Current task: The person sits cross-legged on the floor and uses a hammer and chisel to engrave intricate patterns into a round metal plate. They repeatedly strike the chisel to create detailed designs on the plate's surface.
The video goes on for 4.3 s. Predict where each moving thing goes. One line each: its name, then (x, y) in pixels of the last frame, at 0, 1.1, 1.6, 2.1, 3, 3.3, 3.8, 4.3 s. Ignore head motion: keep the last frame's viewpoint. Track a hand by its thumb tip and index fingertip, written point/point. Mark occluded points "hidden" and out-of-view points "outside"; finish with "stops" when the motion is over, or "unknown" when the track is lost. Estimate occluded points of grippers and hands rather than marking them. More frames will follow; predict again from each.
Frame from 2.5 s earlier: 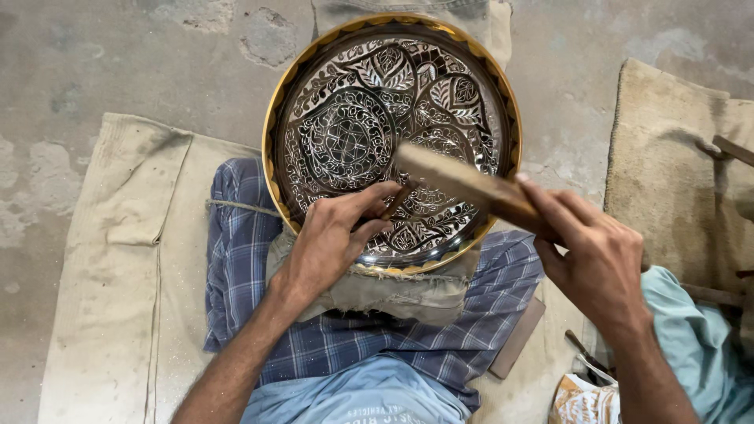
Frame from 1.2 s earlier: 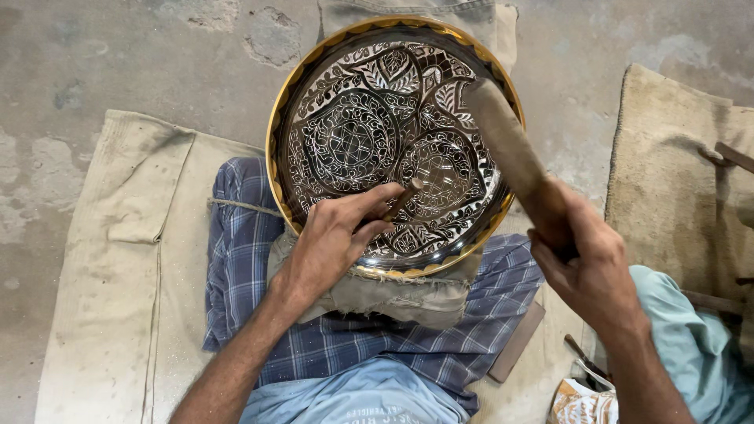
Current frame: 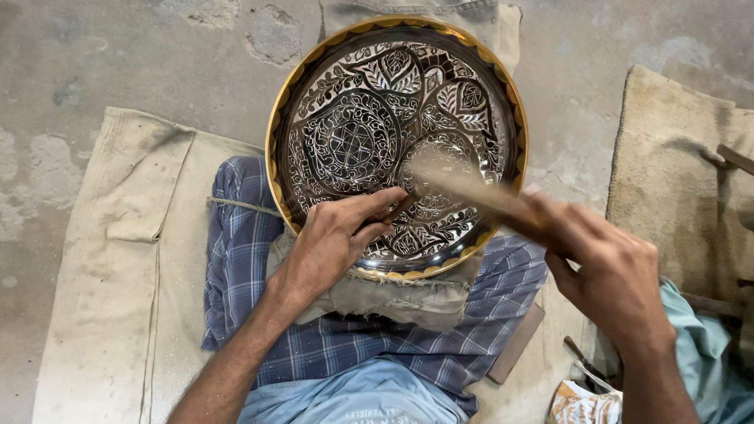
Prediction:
flat wooden mallet stick: (501, 206) (507, 207) (499, 211) (499, 214) (515, 192) (501, 208) (507, 206) (495, 205)
right hand: (545, 244)/(542, 192) (543, 255)/(537, 192) (537, 256)/(531, 196) (538, 262)/(526, 201) (535, 260)/(534, 197) (536, 260)/(531, 201) (544, 262)/(538, 196) (537, 250)/(524, 193)

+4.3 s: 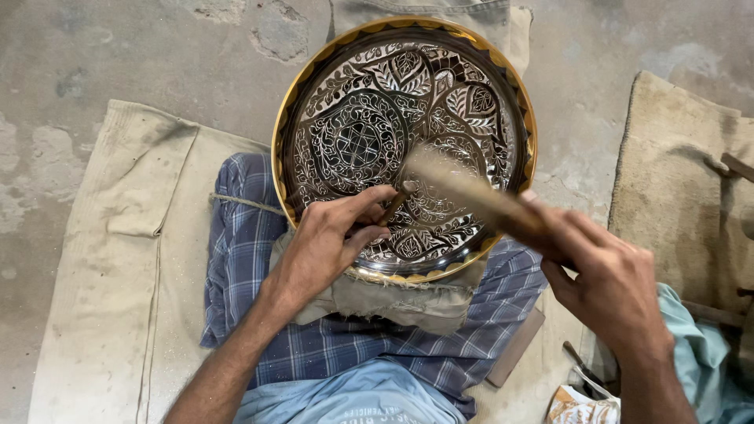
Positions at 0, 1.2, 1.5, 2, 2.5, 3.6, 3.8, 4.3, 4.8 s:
flat wooden mallet stick: (501, 208) (524, 176) (510, 194) (513, 184) (503, 202) (503, 204) (520, 183) (510, 184) (526, 175)
right hand: (542, 255)/(532, 198) (539, 250)/(541, 195) (544, 251)/(545, 188) (533, 244)/(539, 185) (545, 253)/(534, 193) (551, 252)/(533, 191) (559, 244)/(565, 180) (542, 238)/(546, 180) (537, 250)/(542, 190)

